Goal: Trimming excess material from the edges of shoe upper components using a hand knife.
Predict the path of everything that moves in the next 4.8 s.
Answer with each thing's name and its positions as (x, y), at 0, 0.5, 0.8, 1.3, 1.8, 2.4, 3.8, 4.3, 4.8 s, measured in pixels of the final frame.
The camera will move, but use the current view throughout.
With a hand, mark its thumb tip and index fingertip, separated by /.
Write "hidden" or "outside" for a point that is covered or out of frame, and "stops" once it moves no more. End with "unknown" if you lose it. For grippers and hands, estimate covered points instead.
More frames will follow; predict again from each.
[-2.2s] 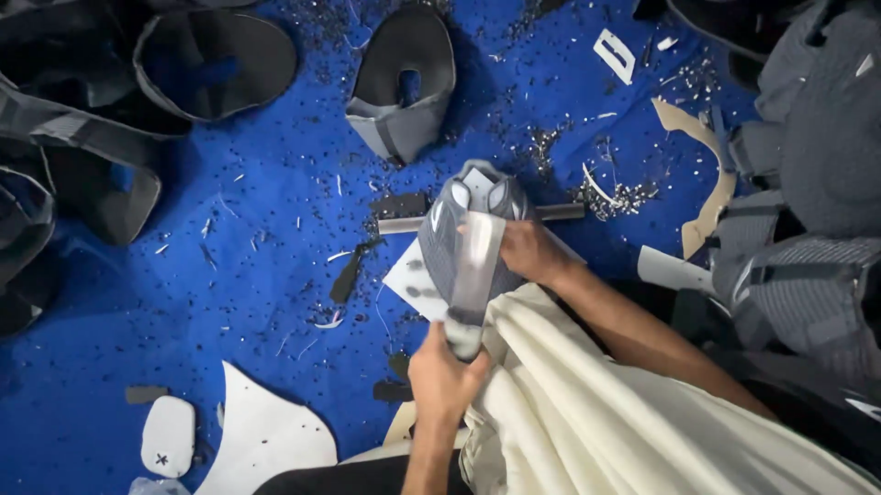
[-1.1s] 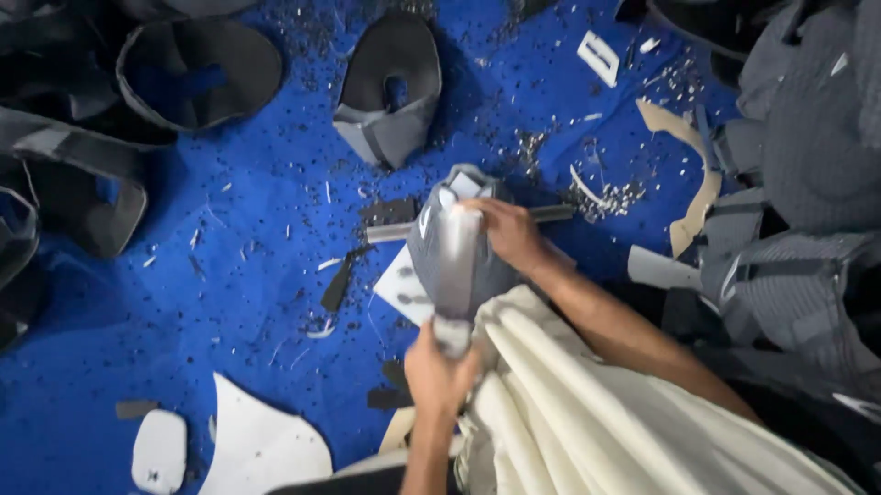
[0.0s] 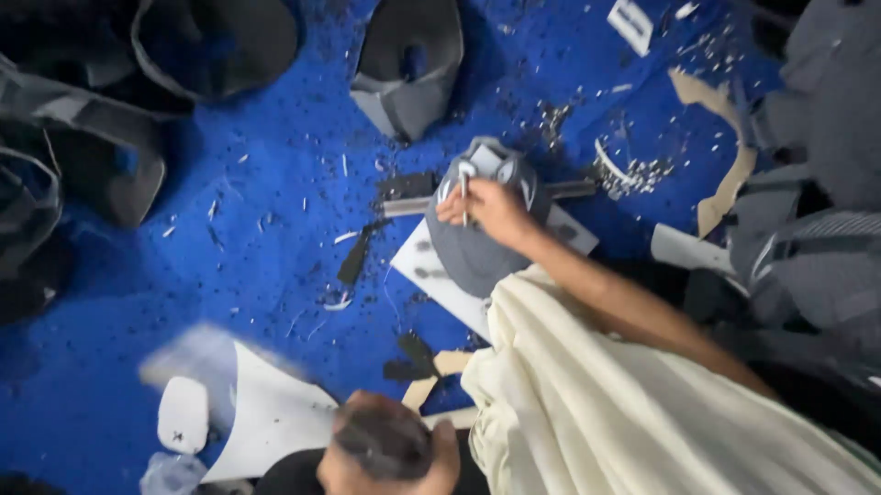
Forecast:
flat metal bar with cloth-wrapped handle: (310, 406) (411, 294) (436, 306) (444, 281) (440, 278) (432, 288) (444, 381) stops
small metal hole punch: (465, 201) (467, 181) (458, 229) hidden hidden (478, 160) hidden hidden hidden
gray shoe upper: (407, 66) (407, 66) (407, 66) (407, 66) (407, 66) (407, 66) (482, 213) (477, 223) (476, 215)
left hand: (426, 410)/(390, 404) (457, 360)/(423, 351) (451, 357)/(430, 350) (462, 346)/(437, 340) (457, 332)/(432, 329) (451, 351)/(419, 335) (464, 265)/(398, 215) (443, 273)/(467, 244) (466, 320)/(481, 281)
right hand: (456, 206)/(450, 211) (455, 198)/(449, 201) (461, 216)/(450, 212) (457, 206)/(448, 204) (454, 197)/(447, 192) (474, 165)/(464, 161) (527, 217)/(524, 199) (531, 223)/(502, 208) (519, 275)/(504, 249)

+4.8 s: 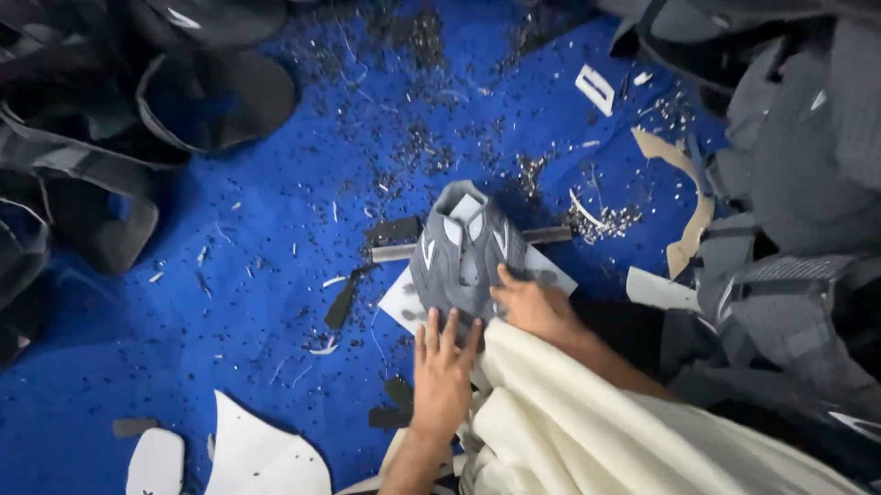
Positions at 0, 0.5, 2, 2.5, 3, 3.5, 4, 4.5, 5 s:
flat metal bar with cloth-wrapped handle: (437, 422) (437, 422) outside outside (317, 389) (390, 341) (426, 342) (409, 356) (389, 373)
small metal hole punch: hidden (492, 241) (475, 252) (478, 238) (473, 223) (479, 210) (499, 206) (452, 257) (453, 233)
gray shoe upper: (468, 256) (466, 276) stops
left hand: (458, 359)/(473, 320) (453, 446)/(407, 402) outside/(432, 492) (449, 416)/(408, 415) (447, 404)/(416, 400) (445, 395)/(418, 390) (462, 385)/(433, 370) outside/(369, 483) (441, 423)/(410, 417)
right hand: (508, 314)/(494, 288) (487, 247)/(482, 247) (471, 257)/(461, 259) (470, 240)/(463, 246) (468, 217)/(462, 223) (477, 197)/(471, 203) (489, 204)/(478, 206) (445, 264)/(440, 266) (453, 230)/(447, 236)

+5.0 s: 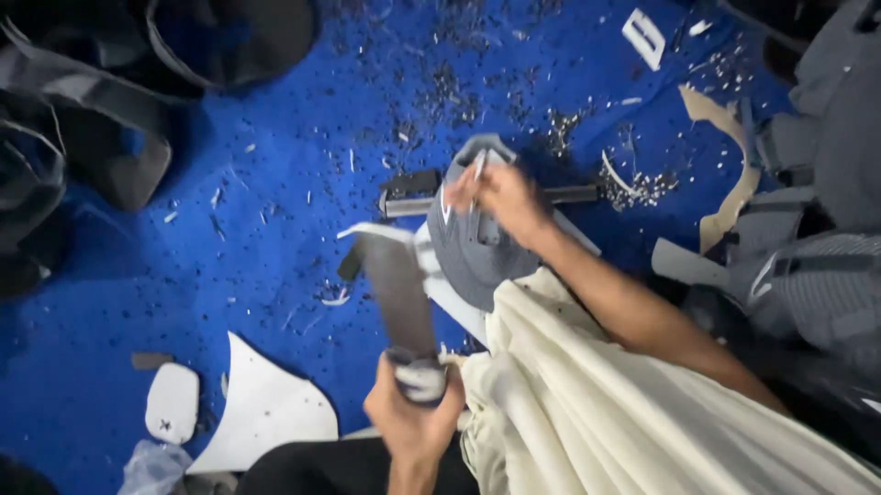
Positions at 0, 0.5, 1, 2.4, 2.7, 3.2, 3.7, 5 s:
flat metal bar with cloth-wrapped handle: (403, 316) (449, 278) (455, 264) (435, 380) (453, 385) stops
small metal hole punch: (476, 179) hidden hidden (574, 155) (590, 165) (736, 53) (622, 117) hidden
gray shoe upper: (486, 224) (486, 224) (486, 224) (486, 224) (514, 207) hidden hidden hidden
left hand: (453, 370)/(421, 362) (469, 343)/(438, 329) (469, 342)/(436, 323) (438, 404)/(406, 381) (446, 243)/(409, 225) (359, 268)/(358, 254) (443, 332)/(442, 313) (468, 300)/(496, 259)
right hand: (476, 176)/(469, 182) (467, 220)/(458, 216) (477, 201)/(463, 198) (590, 130)/(565, 137) (584, 165)/(576, 153) (703, 59)/(745, 35) (616, 113)/(636, 108) (550, 265)/(522, 227)

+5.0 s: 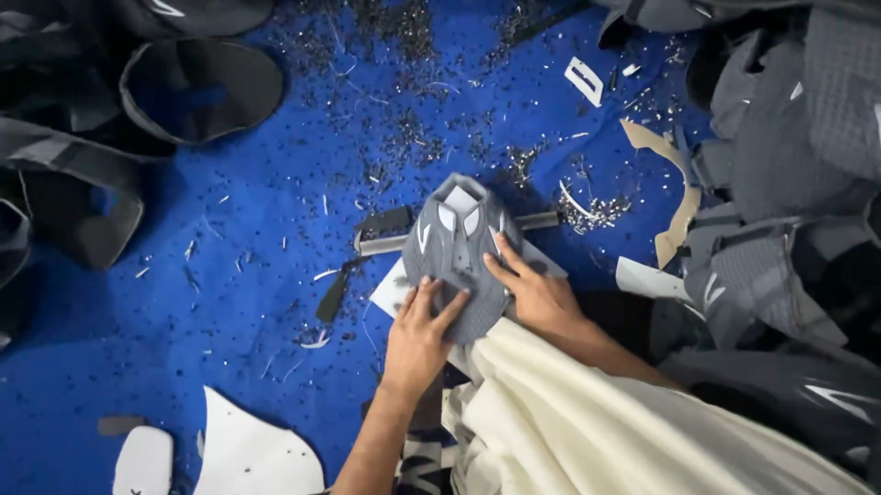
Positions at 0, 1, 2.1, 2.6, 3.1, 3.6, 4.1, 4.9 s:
flat metal bar with cloth-wrapped handle: (427, 440) (389, 398) (411, 413) outside outside (350, 361) (416, 334) (420, 332)
small metal hole punch: hidden (466, 248) (463, 259) (466, 226) (466, 214) (473, 198) (487, 191) hidden
gray shoe upper: (461, 256) (445, 278) stops
left hand: (439, 336)/(462, 294) (433, 478)/(375, 425) (457, 411)/(419, 400) (451, 412)/(419, 409) (453, 399)/(428, 404) (436, 399)/(394, 389) (451, 384)/(425, 368) (440, 388)/(415, 382)
right hand: (514, 294)/(485, 261) (459, 256)/(457, 255) (461, 253)/(449, 253) (460, 235)/(455, 240) (459, 213)/(454, 220) (469, 186)/(462, 194) (473, 199)/(463, 201) (437, 265)/(424, 257)

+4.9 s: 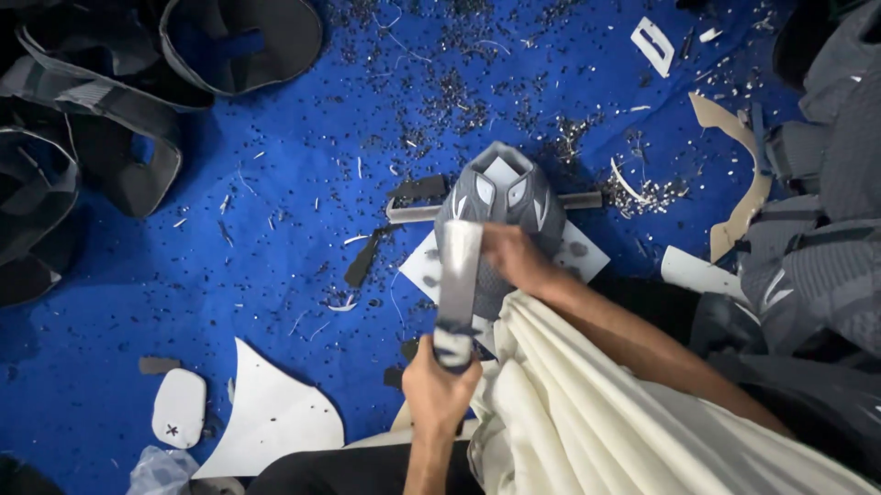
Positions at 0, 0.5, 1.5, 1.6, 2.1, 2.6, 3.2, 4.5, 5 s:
flat metal bar with cloth-wrapped handle: (457, 296) (468, 280) (469, 263) (451, 285) (456, 258) (439, 374) stops
small metal hole punch: hidden hidden hidden (498, 180) (494, 176) (576, 190) (589, 181) outside outside
cream cloth: (617, 412) (617, 412) (617, 412) (617, 412) (617, 412) (617, 412) (617, 412) outside outside
left hand: (472, 353)/(447, 345) (474, 344)/(446, 340) (473, 335)/(449, 328) (479, 336)/(447, 324) (463, 338)/(437, 325) (455, 216)/(421, 210) (429, 344)/(423, 328) (509, 462)/(529, 455) (552, 397)/(551, 383)
right hand: (478, 233)/(466, 224) (479, 218)/(473, 216) (482, 192)/(477, 195) (484, 172)/(481, 177) (502, 177)/(494, 170) (598, 167)/(583, 172) (574, 193)/(563, 181) outside outside

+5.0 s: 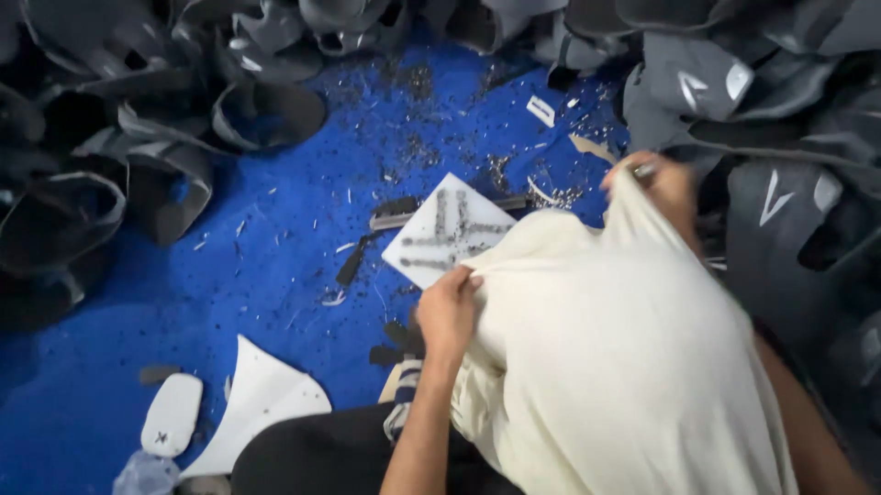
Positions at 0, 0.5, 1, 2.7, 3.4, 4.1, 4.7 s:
small metal hole punch: (643, 172) (670, 222) (736, 202) (619, 303) (518, 226) (398, 342) (396, 336)
cream cloth: (619, 357) (598, 331) (625, 350) (547, 339) (537, 301) (544, 271) (544, 271)
gray shoe upper: hidden hidden hidden (646, 265) (646, 265) (634, 284) (612, 240)
left hand: (478, 288)/(477, 281) (503, 362)/(484, 313) (531, 373)/(515, 323) (432, 373)/(433, 366) (465, 247)/(462, 227) (402, 340)/(410, 334) (400, 332)/(408, 328)
right hand: (655, 155)/(651, 163) (654, 239)/(594, 240) (653, 253)/(637, 258) (603, 309)/(594, 305) (513, 223)/(500, 210) (607, 258)/(589, 225) (606, 194)/(601, 184)

